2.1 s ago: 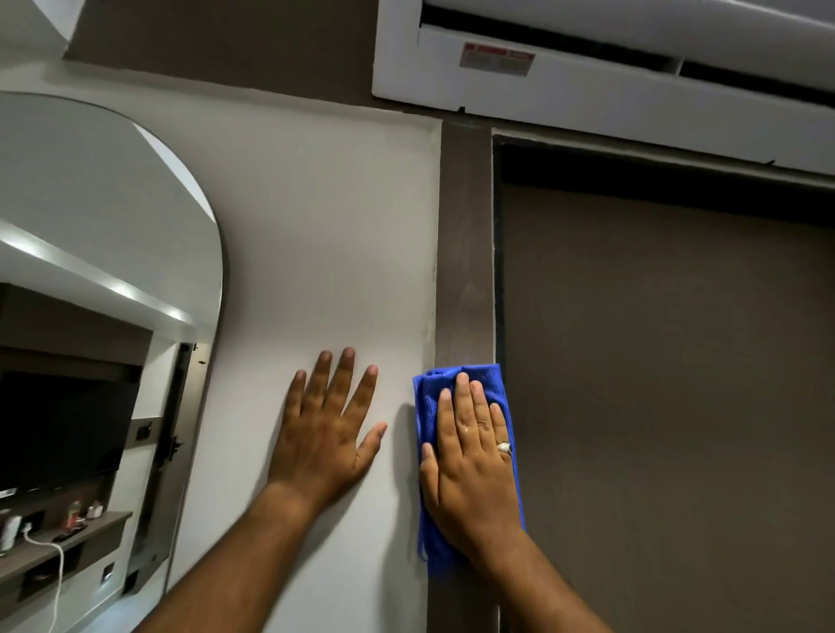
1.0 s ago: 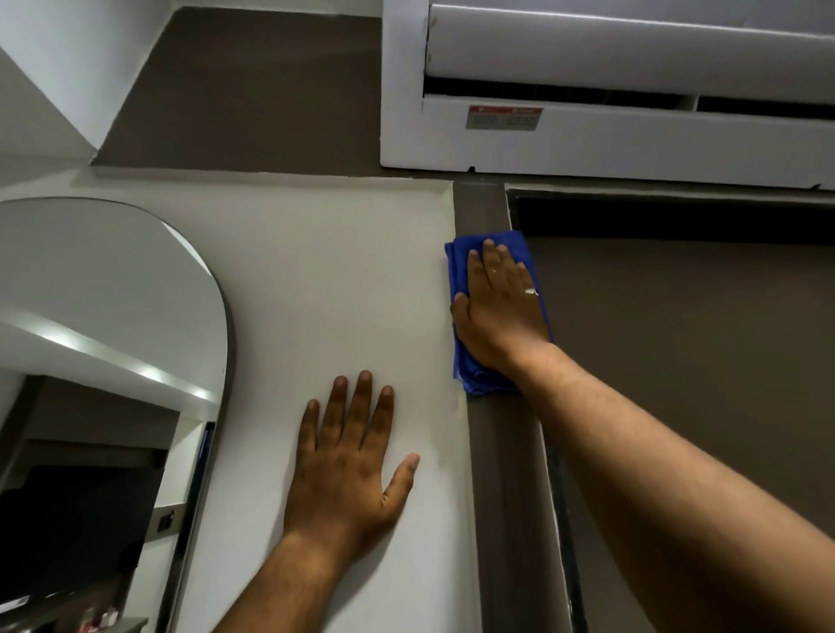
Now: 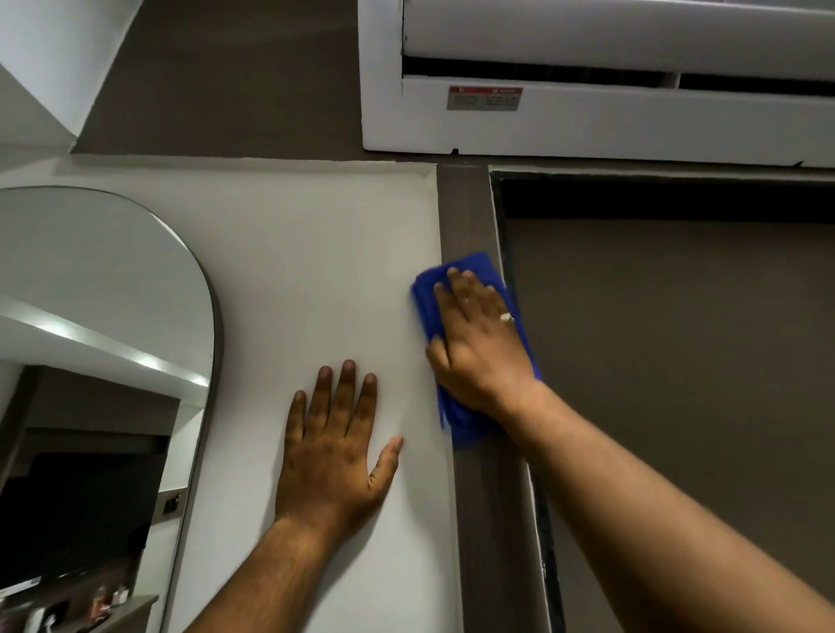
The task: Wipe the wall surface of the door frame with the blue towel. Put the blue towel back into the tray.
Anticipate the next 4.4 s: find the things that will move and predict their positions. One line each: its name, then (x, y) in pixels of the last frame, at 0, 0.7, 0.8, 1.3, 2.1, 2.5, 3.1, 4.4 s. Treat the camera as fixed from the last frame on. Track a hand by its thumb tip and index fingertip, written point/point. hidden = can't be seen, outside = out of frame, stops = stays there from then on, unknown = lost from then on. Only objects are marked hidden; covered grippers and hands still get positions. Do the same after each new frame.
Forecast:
folded blue towel: (475, 346) (492, 379) (490, 368) (496, 431) outside outside outside hidden
left hand: (393, 439)/(364, 373) (396, 448)/(368, 381) (393, 440)/(365, 373) (392, 475)/(358, 407) (382, 616)/(342, 527) (382, 632)/(345, 540) outside/(332, 573) unknown
right hand: (434, 335)/(440, 279) (457, 371)/(450, 310) (461, 354)/(466, 296) (466, 421)/(472, 357) outside/(480, 592) outside/(441, 610) outside unknown

